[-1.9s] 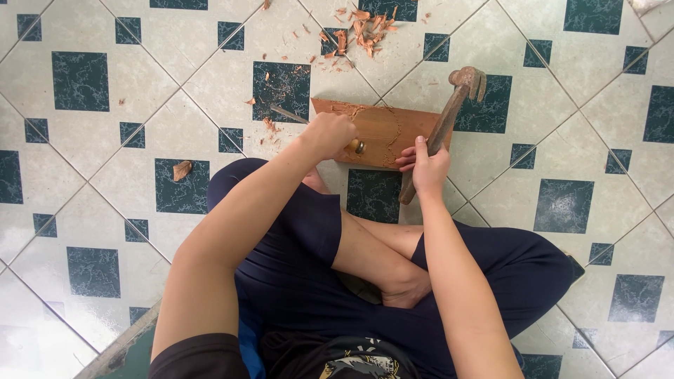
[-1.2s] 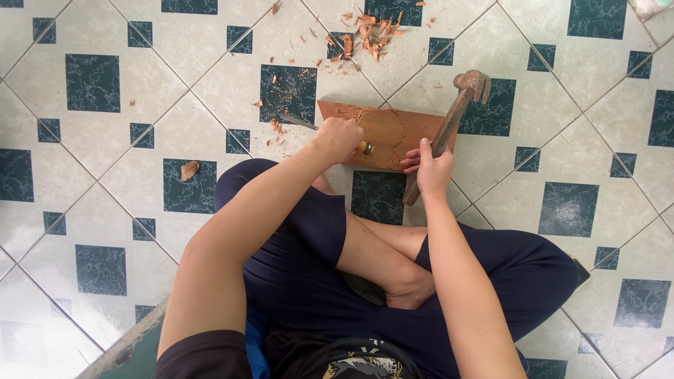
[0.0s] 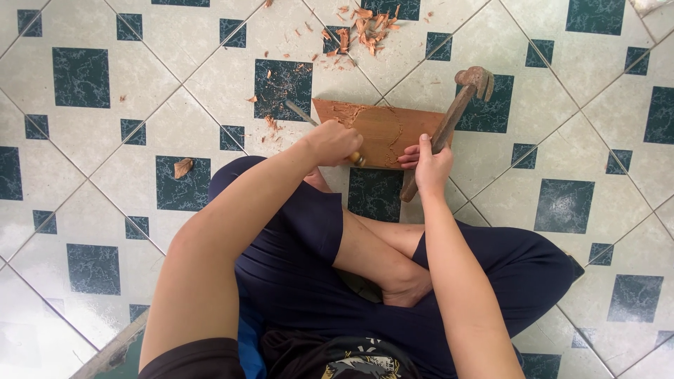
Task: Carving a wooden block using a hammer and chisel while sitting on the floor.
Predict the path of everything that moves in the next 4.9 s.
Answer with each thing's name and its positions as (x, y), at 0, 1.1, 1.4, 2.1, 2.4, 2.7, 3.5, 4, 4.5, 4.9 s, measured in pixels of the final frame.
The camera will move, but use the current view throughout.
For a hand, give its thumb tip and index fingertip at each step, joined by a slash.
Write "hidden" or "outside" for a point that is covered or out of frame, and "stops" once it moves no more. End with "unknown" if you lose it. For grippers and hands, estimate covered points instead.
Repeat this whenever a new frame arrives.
wooden-handled chisel: (326, 133) (325, 126) (321, 126) (317, 121) (317, 125) (319, 125) (314, 122) stops
left hand: (343, 157)/(349, 144) (345, 144)/(348, 145) (339, 137)/(348, 137) (332, 133)/(337, 134) (335, 137)/(339, 133) (341, 136)/(342, 133) (338, 148)/(341, 127) (332, 134)/(340, 125) (330, 138)/(341, 130) (338, 141)/(339, 121)

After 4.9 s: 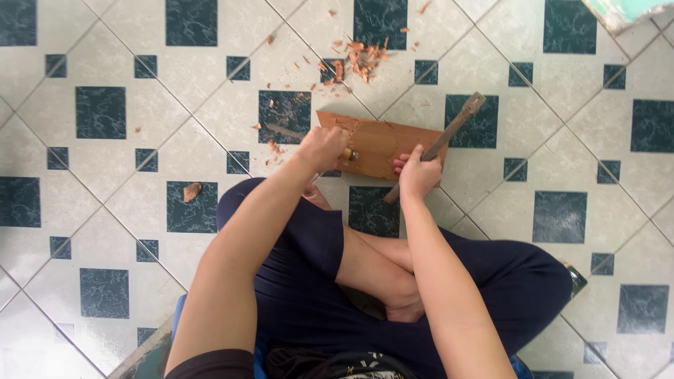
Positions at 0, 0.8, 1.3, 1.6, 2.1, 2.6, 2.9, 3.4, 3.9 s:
reddish-brown wooden block: (382, 148) (382, 148) (382, 148) (382, 148) (382, 148) (382, 148) (382, 148) (387, 150) (398, 137)
wooden-handled chisel: (314, 141) (322, 145) (323, 149) (318, 137) (308, 116) (331, 101) (360, 127) (314, 156) (328, 146)
claw hammer: (438, 145) (441, 146) (446, 149) (444, 149) (473, 175) (476, 179) (451, 173) (435, 174) (472, 140)
left hand: (337, 161)/(338, 142) (341, 147)/(344, 146) (349, 170)/(345, 153) (346, 141)/(346, 134) (334, 112)/(331, 105) (367, 92)/(348, 108) (394, 113)/(374, 140) (352, 161)/(325, 117) (359, 144)/(334, 102)
right hand: (420, 147)/(417, 155) (424, 148)/(421, 155) (430, 148)/(428, 157) (429, 149)/(426, 154) (449, 176)/(440, 189) (460, 175)/(451, 201) (435, 174)/(433, 206) (412, 179)/(414, 186) (451, 148)/(469, 141)

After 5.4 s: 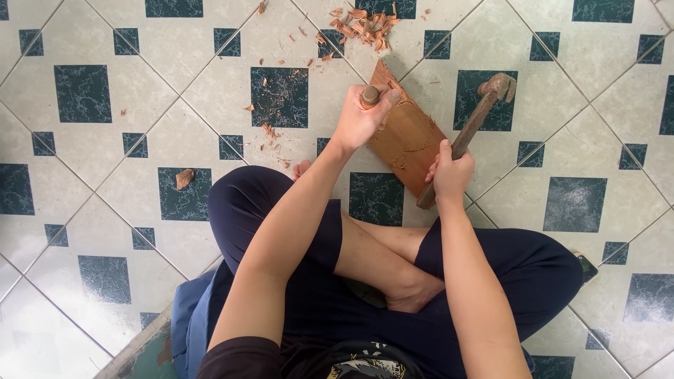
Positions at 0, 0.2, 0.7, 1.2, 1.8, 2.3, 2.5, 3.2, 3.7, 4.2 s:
wooden-handled chisel: (366, 105) (366, 105) (351, 100) (346, 102) (340, 104) (333, 102) (336, 102) (408, 128) (408, 126) (403, 125)
claw hammer: (464, 137) (465, 136) (465, 136) (466, 137) (466, 136) (468, 138) (468, 138) (496, 169) (509, 216) (511, 214)
left hand: (396, 94)/(376, 117) (396, 92)/(379, 116) (375, 79)/(362, 106) (364, 78)/(355, 103) (347, 71)/(339, 99) (332, 72)/(325, 97) (338, 72)/(330, 98) (440, 111)/(425, 129) (436, 109)/(425, 124) (427, 127)/(425, 127)
right hand: (450, 139)/(443, 156) (449, 139)/(442, 156) (449, 139)/(442, 156) (451, 139)/(443, 157) (451, 139)/(443, 158) (451, 142)/(447, 151) (451, 142)/(446, 150) (476, 167)/(463, 200) (473, 220)/(467, 260) (484, 226)/(485, 246)

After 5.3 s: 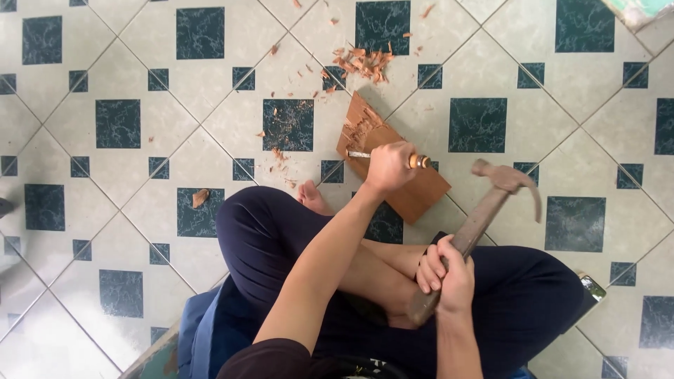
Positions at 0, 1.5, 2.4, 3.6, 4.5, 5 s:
wooden-handled chisel: (389, 158) (366, 155) (413, 164) (408, 163) (398, 163) (395, 159)
claw hammer: (468, 236) (475, 221) (474, 244) (482, 267) (454, 253) (539, 259)
left hand: (415, 162)/(407, 161) (391, 155)/(388, 155) (442, 167)/(437, 166) (435, 169)/(428, 167) (422, 170)/(419, 168) (418, 165)/(417, 164)
right hand: (446, 241)/(445, 256) (451, 230)/(449, 237) (449, 247)/(447, 254) (450, 259)/(449, 273) (434, 257)/(429, 253) (494, 259)/(493, 267)

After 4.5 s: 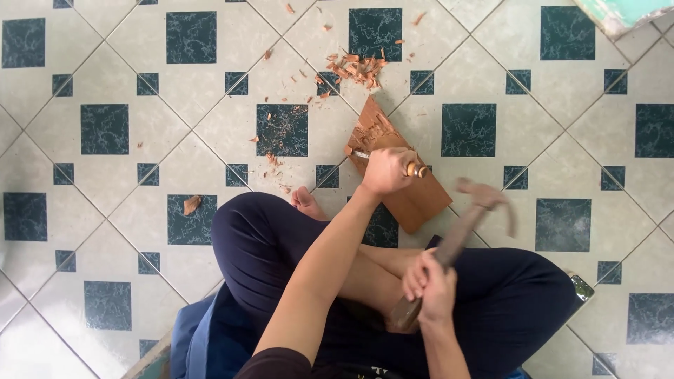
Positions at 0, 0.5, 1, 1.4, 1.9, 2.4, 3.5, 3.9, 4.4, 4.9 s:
wooden-handled chisel: (391, 163) (387, 159) (380, 151) (362, 128) (312, 134) (321, 146) (398, 171) stops
claw hammer: (448, 251) (529, 253) (458, 215) (433, 180) (426, 180) (439, 191) (454, 170) (454, 170) (464, 229) (457, 269)
left hand: (414, 169)/(411, 167) (410, 165)/(409, 164) (407, 155)/(399, 155) (390, 125)/(385, 126) (345, 127)/(340, 119) (361, 140)/(341, 132) (426, 191)/(418, 183) (426, 184)/(418, 179) (424, 180)/(415, 176) (421, 182)/(422, 177)
right hand: (427, 255)/(423, 251) (486, 255)/(485, 263) (438, 214)/(440, 235) (417, 179)/(416, 197) (411, 177)/(410, 190) (423, 189)/(419, 199) (440, 163)/(433, 181) (438, 165)/(430, 177) (447, 223)/(439, 250) (432, 266)/(433, 278)

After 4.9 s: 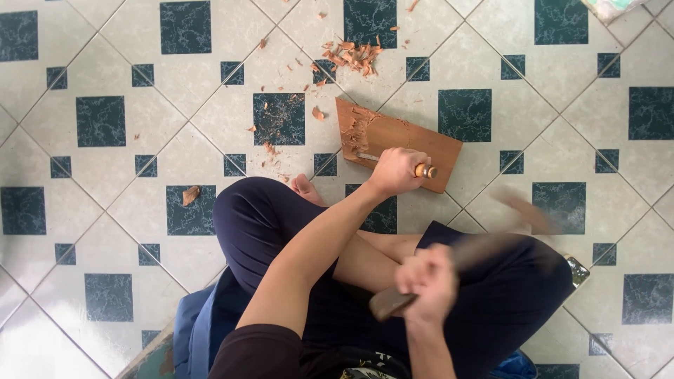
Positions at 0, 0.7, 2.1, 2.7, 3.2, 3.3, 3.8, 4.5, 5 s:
reddish-brown wooden block: (396, 145) (396, 145) (396, 145) (396, 145) (396, 145) (360, 143) (383, 145) (415, 152) (415, 152)
wooden-handled chisel: (397, 164) (386, 164) (370, 158) (365, 153) (344, 124) (320, 97) (311, 138) (419, 171) (418, 172)
claw hammer: (458, 256) (474, 256) (416, 244) (398, 240) (437, 228) (444, 229) (482, 218) (523, 225) (512, 230)
left hand: (422, 173)/(422, 168) (411, 173)/(411, 167) (392, 170)/(388, 168) (391, 166)/(384, 165) (370, 124)/(366, 130) (337, 77)/(336, 99) (347, 132)/(326, 128) (451, 174)/(442, 172) (451, 166)/(439, 174)
right hand: (434, 254)/(435, 265) (448, 252)/(449, 261) (401, 242)/(398, 252) (385, 238)/(383, 252) (420, 224)/(420, 241) (431, 225)/(428, 240) (465, 216)/(462, 230) (508, 215)/(502, 231) (497, 223)/(491, 237)

